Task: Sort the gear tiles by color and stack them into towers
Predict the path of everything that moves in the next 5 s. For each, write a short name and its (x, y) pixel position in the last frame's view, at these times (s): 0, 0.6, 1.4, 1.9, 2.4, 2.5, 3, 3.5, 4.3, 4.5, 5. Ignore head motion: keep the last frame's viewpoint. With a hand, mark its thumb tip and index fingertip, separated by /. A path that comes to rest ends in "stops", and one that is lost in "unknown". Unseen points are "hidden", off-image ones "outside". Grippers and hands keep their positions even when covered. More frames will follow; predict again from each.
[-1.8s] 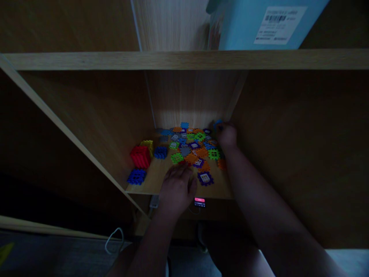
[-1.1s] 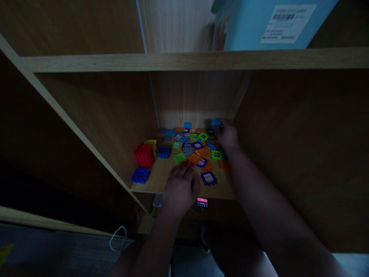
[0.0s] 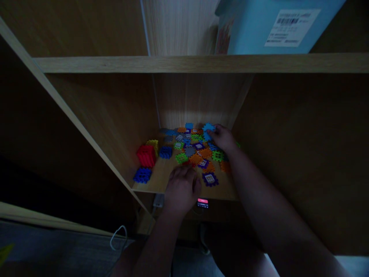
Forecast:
light blue gear tile: (208, 135) (195, 155) (172, 170) (168, 167) (166, 163) (166, 163) (165, 160) stops
light blue gear tile: (209, 129) (192, 146) (188, 149) (191, 147) stops
left hand: (196, 180)/(198, 177) (195, 176)/(192, 166) (164, 179)/(172, 174) (177, 182)/(177, 176) (181, 179)/(173, 167) (181, 178)/(174, 167) (182, 177)/(171, 165) (181, 176)/(169, 165) stops
right hand: (207, 131)/(211, 133) (192, 150)/(191, 149) (186, 157)/(188, 155) (188, 154)/(191, 154) stops

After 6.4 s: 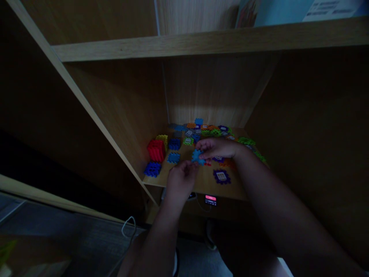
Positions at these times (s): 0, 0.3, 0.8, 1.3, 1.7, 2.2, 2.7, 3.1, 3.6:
light blue gear tile: (198, 157) (192, 155) (186, 153) (187, 149) (177, 153) (175, 155) stops
left hand: (196, 163)/(198, 170) (192, 159)/(194, 170) (184, 154)/(187, 167) (197, 164)/(197, 180) (208, 183)/(203, 195) (207, 181)/(204, 193) stops
right hand: (200, 160)/(198, 154) (198, 159)/(194, 151) (192, 164)/(186, 147) (190, 157)/(187, 147) (179, 161)/(179, 151) (175, 163)/(175, 154) stops

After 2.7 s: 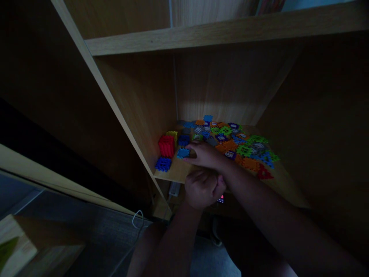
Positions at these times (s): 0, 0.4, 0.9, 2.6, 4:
light blue gear tile: (208, 119) (208, 119) (208, 119) (207, 119) (198, 158)
right hand: (185, 160)/(185, 151) (185, 160)/(185, 150) (185, 158)/(186, 152) (213, 118)/(212, 116) (201, 163)/(205, 157)

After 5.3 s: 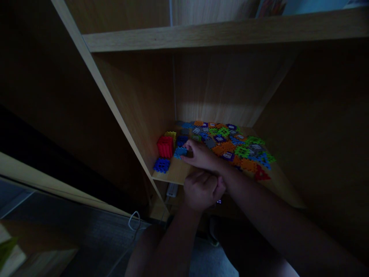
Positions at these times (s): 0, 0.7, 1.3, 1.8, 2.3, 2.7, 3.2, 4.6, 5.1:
right hand: (182, 156)/(186, 151) (183, 158)/(186, 152) (199, 139)/(198, 142) (200, 137)/(199, 140) (239, 116)/(236, 121) (262, 164)/(256, 165) (253, 160)/(246, 158) (241, 155)/(248, 148) (245, 153)/(259, 143)

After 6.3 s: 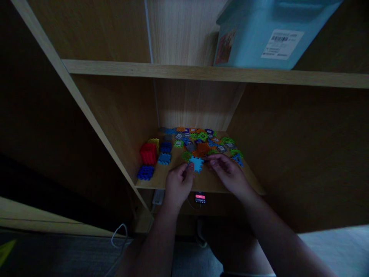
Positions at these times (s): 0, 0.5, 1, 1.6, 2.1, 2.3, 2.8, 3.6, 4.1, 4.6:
light blue gear tile: (197, 164) (188, 163) (186, 147) (166, 156) stops
left hand: (193, 165)/(192, 177) (184, 161)/(185, 176) (188, 167)/(189, 178) (193, 175)/(192, 187) stops
right hand: (211, 162)/(209, 160) (190, 177)/(193, 158) (184, 154)/(197, 143) (168, 163)/(173, 150) (167, 164)/(172, 151) (167, 164)/(172, 152) (167, 164)/(172, 152) (167, 164)/(171, 155) (184, 135)/(182, 136) (183, 137)/(182, 133)

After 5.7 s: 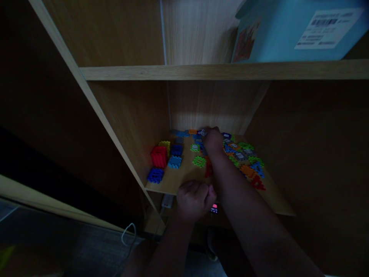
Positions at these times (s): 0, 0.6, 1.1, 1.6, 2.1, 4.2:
right hand: (208, 135)/(206, 133) (190, 139)/(192, 141) (193, 142)/(193, 141) (192, 141)/(196, 138) (195, 141)/(196, 131) unknown

